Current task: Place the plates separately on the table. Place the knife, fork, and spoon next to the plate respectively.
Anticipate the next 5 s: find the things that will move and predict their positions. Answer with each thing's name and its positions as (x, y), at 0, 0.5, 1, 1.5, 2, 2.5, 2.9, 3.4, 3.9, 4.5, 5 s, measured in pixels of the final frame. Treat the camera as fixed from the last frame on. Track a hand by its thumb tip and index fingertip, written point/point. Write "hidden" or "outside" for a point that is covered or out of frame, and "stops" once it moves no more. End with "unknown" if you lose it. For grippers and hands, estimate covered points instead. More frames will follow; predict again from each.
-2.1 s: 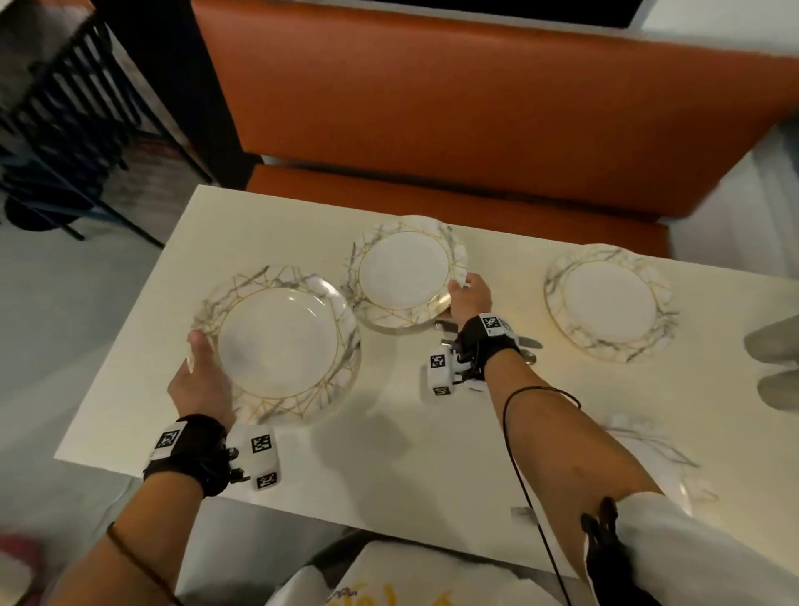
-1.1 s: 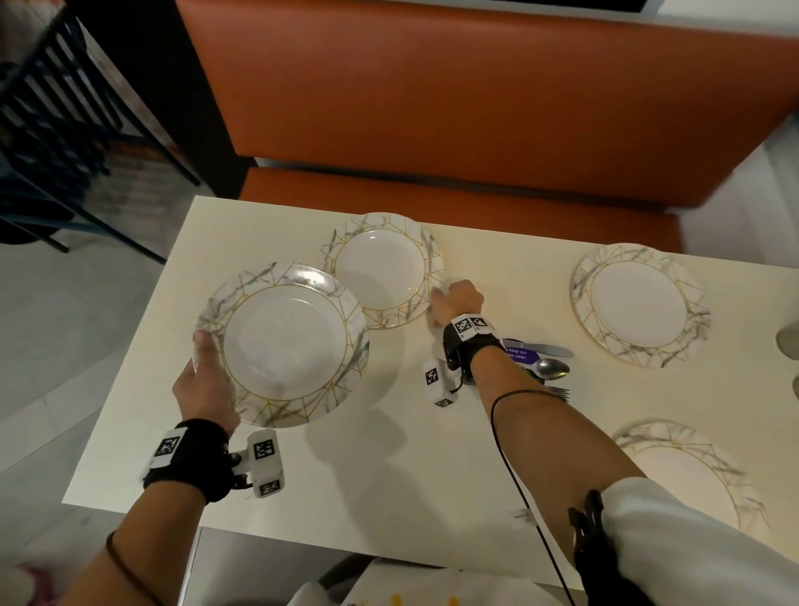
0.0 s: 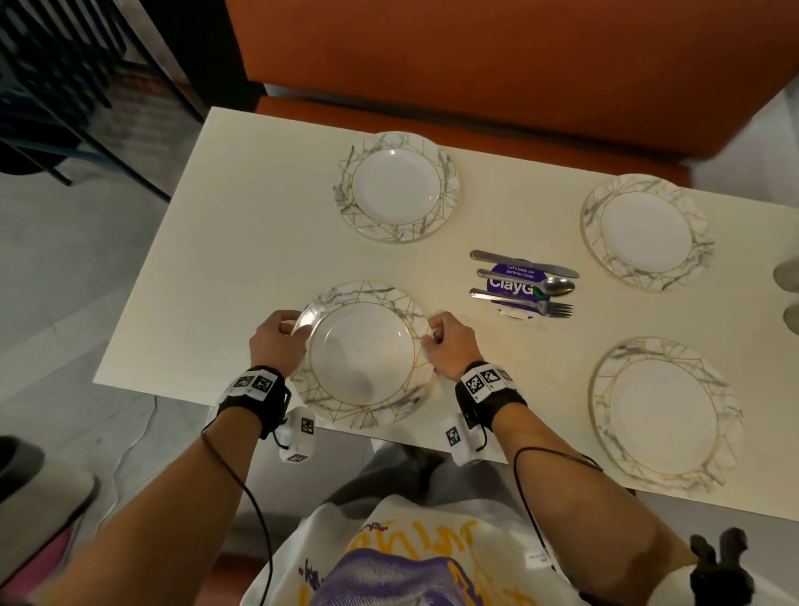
table knife: (524, 264) (524, 264) (524, 264) (540, 266) (538, 269) (538, 269) (542, 255) (522, 241) (455, 286) (383, 313) (380, 316)
left hand: (308, 326)/(302, 320) (303, 321)/(296, 313) (433, 275)/(441, 272) (516, 257)/(517, 250) (514, 263)/(513, 257) (514, 265)/(513, 258) (513, 258)/(515, 253) (524, 255)/(509, 255) (464, 310)/(447, 313) (386, 344)/(376, 342) (385, 337)/(376, 335)
right hand: (426, 338)/(429, 326) (428, 336)/(430, 328) (532, 291)/(525, 288) (585, 271)/(574, 267) (572, 276)/(568, 274) (576, 279)/(572, 274) (580, 259)/(577, 255) (568, 215)/(568, 210) (466, 283)/(466, 283) (452, 362)/(451, 367) (449, 375)/(454, 344)

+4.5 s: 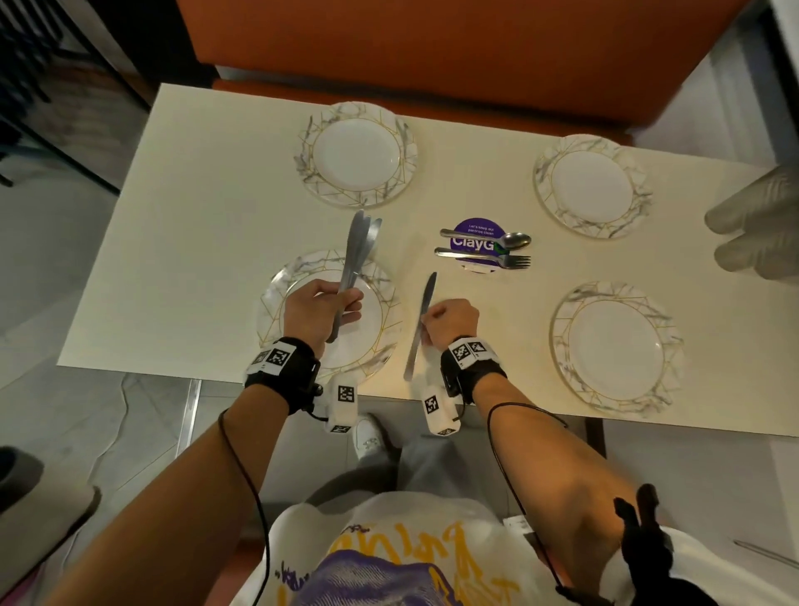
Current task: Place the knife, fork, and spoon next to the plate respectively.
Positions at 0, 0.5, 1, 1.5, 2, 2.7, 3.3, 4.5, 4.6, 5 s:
table knife: hidden hidden hidden (433, 245) (590, 283) (683, 358) (675, 364) hidden hidden (680, 347)
table knife: (351, 269) (349, 271) (351, 270) (409, 265) (549, 266) (613, 290) (614, 288) (601, 268) (585, 255) (508, 223)
left hand: (356, 295)/(346, 296) (354, 289)/(346, 288) (354, 281)/(351, 288) (403, 281)/(406, 281) (549, 287)/(547, 289) (622, 311)/(622, 310) (624, 307)/(624, 305) (606, 287)/(597, 279) (580, 279)/(570, 273) (466, 235)/(458, 225)
right hand: (422, 316)/(422, 321) (420, 328)/(423, 300) (413, 329)/(416, 299) (426, 262)/(426, 265) (598, 273)/(592, 281) (683, 351)/(695, 349) (693, 354)/(685, 330) (645, 228)/(638, 226) (622, 230)/(616, 230) (564, 209)/(560, 209)

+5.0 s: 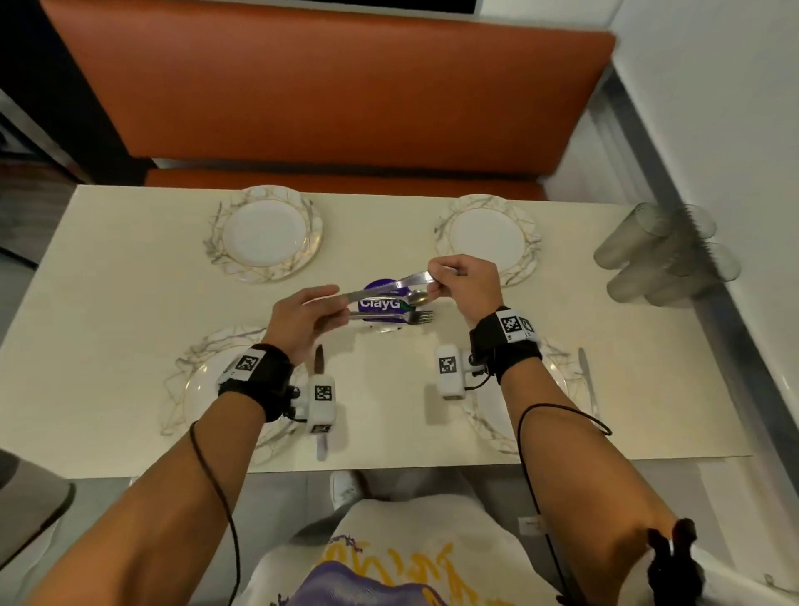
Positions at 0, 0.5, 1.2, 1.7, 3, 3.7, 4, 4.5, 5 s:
table knife: (390, 287) (387, 243) (469, 227) (476, 221) (323, 225) (182, 241) (195, 238) stops
left hand: (344, 305)/(340, 296) (376, 232)/(379, 224) (426, 236)/(424, 233) (425, 233)/(423, 235) (319, 241)/(320, 236) (176, 243)/(181, 241) (188, 238)/(189, 239) (196, 245)/(197, 225) (196, 243)/(198, 224)
right hand: (433, 271)/(432, 271) (400, 273)/(400, 267) (482, 259)/(477, 256) (488, 253)/(484, 249) (335, 258)/(333, 251) (266, 282)/(253, 277) (286, 283)/(272, 277) stops

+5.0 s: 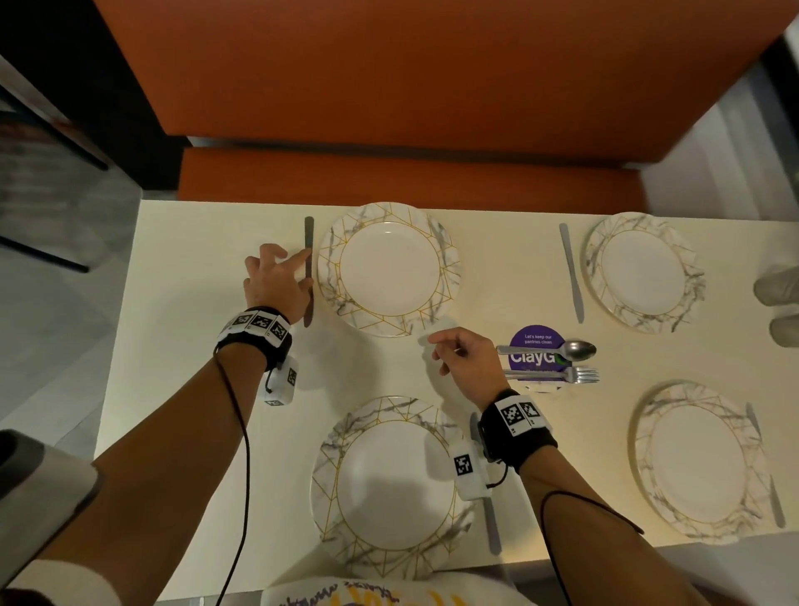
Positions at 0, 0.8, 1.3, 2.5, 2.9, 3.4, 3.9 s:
metal spoon: hidden hidden hidden (556, 417) (523, 481) (508, 479) (508, 481)
metal spoon: (552, 350) (552, 350) (545, 348) (513, 413) (455, 429) stops
left hand: (308, 283)/(306, 256) (483, 318)/(485, 316) (538, 356)/(538, 349) (538, 436)/(538, 433) (474, 462)/(479, 464) (462, 453)/(471, 453) (467, 454)/(473, 454)
right hand: (444, 346)/(431, 344) (567, 350)/(560, 342) (594, 350)/(590, 348) (551, 413)/(549, 409) (524, 462)/(534, 455) (503, 463)/(519, 445) (502, 462)/(517, 444)

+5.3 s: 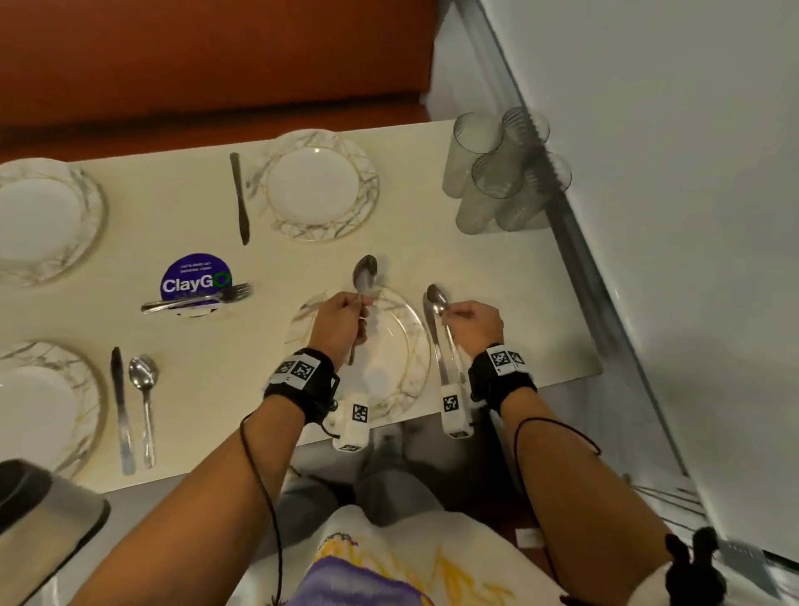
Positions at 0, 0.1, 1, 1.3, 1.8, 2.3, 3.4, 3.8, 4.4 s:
metal spoon: (447, 327) (450, 332) (456, 339) stops
metal spoon: (360, 300) (360, 301) (367, 303) (369, 302) (306, 320) (131, 295) (262, 194) (263, 196) (216, 193)
left hand: (353, 304)/(370, 307) (355, 307)/(372, 309) (364, 306)/(378, 309) (365, 305)/(376, 309) (303, 319)/(318, 317) (106, 285)/(120, 289) (216, 198)/(219, 204) (217, 199)/(216, 203) (185, 185)/(199, 196)
right hand: (441, 316)/(443, 311) (451, 321)/(450, 316) (452, 326)/(459, 330) (443, 296)/(443, 291) (315, 278)/(314, 275) (157, 328)/(168, 317) (264, 216)/(269, 219) (269, 220)/(273, 218) (218, 214)/(220, 212)

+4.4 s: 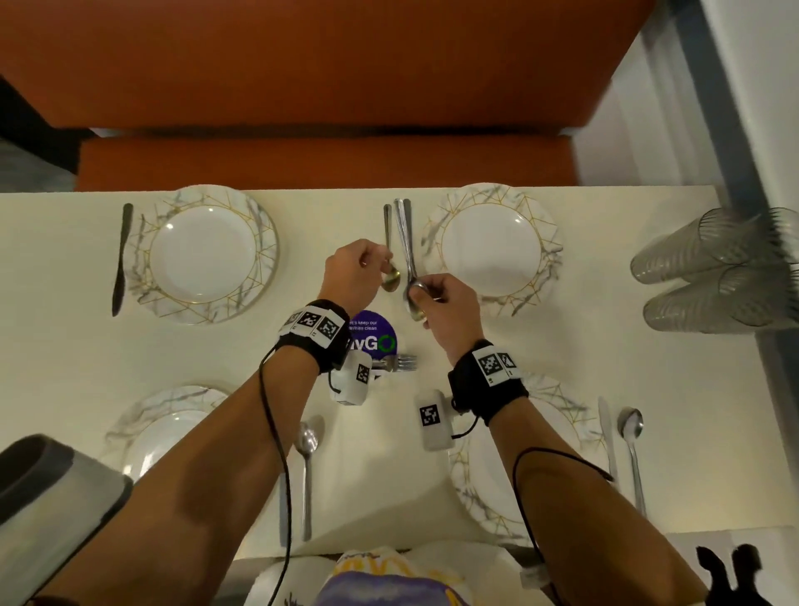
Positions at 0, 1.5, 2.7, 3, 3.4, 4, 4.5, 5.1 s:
metal spoon: (411, 262) (97, 267) (93, 259) stops
bunch of metal forks: (385, 364) (385, 364) (385, 364) (385, 364) (375, 362) (390, 336) (343, 378) (189, 450)
left hand: (379, 248)/(388, 260) (76, 271)/(93, 272) (167, 277)/(171, 282) (290, 335)/(292, 337) (353, 369)/(353, 356) (373, 361)/(369, 354) (329, 399)/(328, 389) (152, 452)/(162, 452)
right hand: (411, 288)/(414, 286) (175, 332)/(156, 330) (265, 342)/(252, 337) (355, 357)/(349, 351) (401, 361)/(409, 350) (412, 313)/(410, 310) (360, 351)/(359, 335) (199, 418)/(189, 411)

